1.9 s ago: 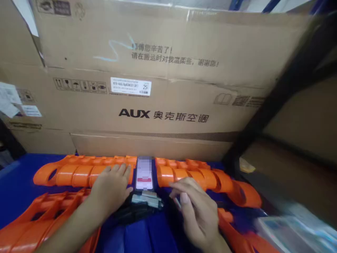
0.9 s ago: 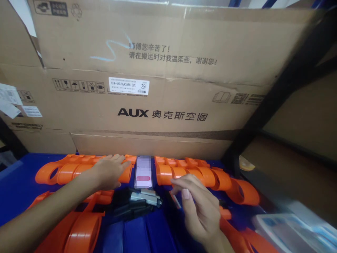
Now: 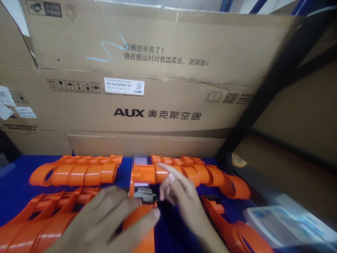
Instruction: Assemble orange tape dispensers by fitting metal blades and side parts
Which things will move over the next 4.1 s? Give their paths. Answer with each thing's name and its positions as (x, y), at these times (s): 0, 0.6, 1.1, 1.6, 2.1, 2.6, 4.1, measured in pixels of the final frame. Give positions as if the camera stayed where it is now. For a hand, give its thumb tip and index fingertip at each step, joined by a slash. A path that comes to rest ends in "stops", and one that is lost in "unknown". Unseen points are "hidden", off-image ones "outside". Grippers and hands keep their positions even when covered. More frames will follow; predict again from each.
orange tape dispenser frame: (141, 213) (152, 215) (130, 212) (133, 215) (133, 216) (133, 215) (136, 215)
left hand: (128, 230)/(156, 210) (141, 206)/(143, 170) (118, 206)/(125, 173) (122, 209)/(127, 176) (124, 205)/(127, 176) (125, 203)/(128, 177) (129, 201)/(132, 178)
right hand: (169, 172)/(158, 168) (165, 170)/(162, 193) (153, 184)/(147, 185) (151, 187)/(144, 189) (150, 187)/(139, 188) unknown

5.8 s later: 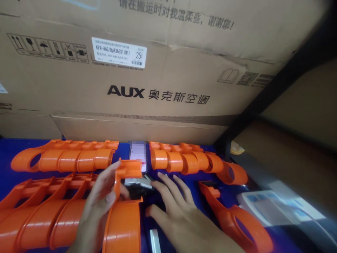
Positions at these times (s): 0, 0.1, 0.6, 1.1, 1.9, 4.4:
orange tape dispenser frame: (124, 209) (124, 209) (126, 206) (127, 207) (131, 205) (119, 205)
serrated metal blade: (155, 241) (155, 241) (155, 241) (156, 227) (161, 165) (128, 164)
left hand: (115, 184)/(117, 160) (117, 185)/(119, 161) (120, 188)/(122, 163) (119, 188)/(121, 163) (122, 189)/(128, 166) (113, 183)/(120, 163)
right hand: (157, 237)/(149, 216) (157, 222)/(151, 218) (152, 212)/(151, 210) (159, 233)/(155, 218) (165, 164)/(160, 168) (151, 176)/(143, 175)

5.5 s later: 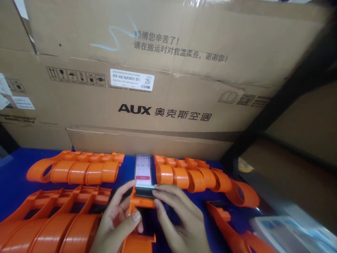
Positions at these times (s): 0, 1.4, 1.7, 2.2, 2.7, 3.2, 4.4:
orange tape dispenser frame: (139, 226) (136, 232) (135, 233) (135, 234) (135, 233) (134, 231) (127, 249)
serrated metal blade: (145, 186) (140, 192) (140, 193) (140, 193) (139, 193) (139, 191) (134, 189)
black plastic blade guard: (144, 193) (139, 201) (138, 201) (138, 202) (138, 202) (138, 200) (133, 197)
left hand: (139, 207)/(134, 178) (140, 205)/(134, 185) (139, 205)/(135, 184) (139, 205)/(135, 186) (139, 205)/(135, 185) (138, 205)/(135, 185) (134, 203)/(128, 183)
right hand: (159, 201)/(152, 193) (169, 192)/(163, 190) (172, 191)/(167, 189) (169, 189)/(165, 192) (169, 190)/(163, 192) (173, 190)/(170, 196) outside

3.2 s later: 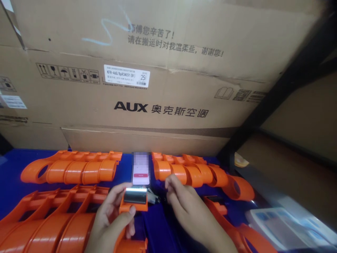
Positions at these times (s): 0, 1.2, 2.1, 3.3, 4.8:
orange tape dispenser frame: (132, 228) (125, 246) (139, 214) (146, 220) (138, 234)
serrated metal blade: (136, 189) (132, 187) (140, 173) (148, 172) (143, 179)
black plastic blade guard: (135, 197) (130, 195) (139, 179) (146, 178) (142, 185)
left hand: (135, 202)/(132, 183) (131, 201)/(126, 181) (139, 184)/(137, 169) (147, 182)/(145, 171) (144, 190)/(135, 167)
right hand: (170, 186)/(167, 192) outside (159, 175)/(159, 175) (163, 182)/(164, 188) (167, 191)/(165, 191)

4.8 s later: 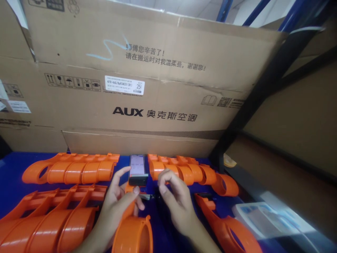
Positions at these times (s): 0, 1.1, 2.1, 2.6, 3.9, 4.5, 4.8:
orange tape dispenser frame: (134, 223) (135, 228) (131, 225) hidden (145, 200) (135, 191) (140, 184)
serrated metal blade: (138, 176) hidden hidden hidden hidden (114, 187) hidden
small blue side piece: hidden (143, 191) (127, 185) hidden hidden hidden hidden
long blue plastic cover: hidden hidden hidden (150, 194) (149, 186) (148, 198) (146, 200)
left hand: (140, 184)/(131, 166) (142, 187)/(145, 177) (127, 174)/(145, 177) unknown
right hand: (159, 184)/(158, 185) (153, 181)/(151, 180) (157, 182)/(154, 186) (154, 183)/(149, 176) (151, 193)/(148, 174) (147, 209)/(151, 175) (147, 209)/(147, 185)

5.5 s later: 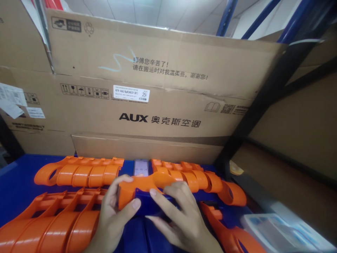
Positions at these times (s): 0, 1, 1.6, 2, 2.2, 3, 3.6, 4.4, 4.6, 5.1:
orange tape dispenser frame: (147, 186) (158, 192) (127, 173) stops
orange tape dispenser frame: (112, 171) (112, 171) (112, 171) (112, 171) (112, 171) (113, 161) (163, 232) (135, 210) (128, 217) (131, 218)
long blue plastic cover: (149, 203) (165, 174) hidden hidden hidden hidden hidden hidden hidden hidden
left hand: (137, 196)/(129, 178) (150, 216)/(159, 195) (124, 179)/(134, 160) (124, 182)/(135, 162) (122, 184)/(133, 158) (108, 170)/(123, 153) outside/(189, 248) (131, 180)/(131, 164) (125, 183)/(128, 167) (129, 185)/(130, 168)
right hand: (153, 210)/(152, 190) (173, 190)/(159, 175) (207, 183)/(177, 181) (209, 183)/(179, 183) (208, 183)/(179, 183) (203, 182)/(175, 184) (168, 179)/(159, 173) (152, 197)/(150, 205) (148, 203)/(145, 210) (152, 196)/(148, 203)

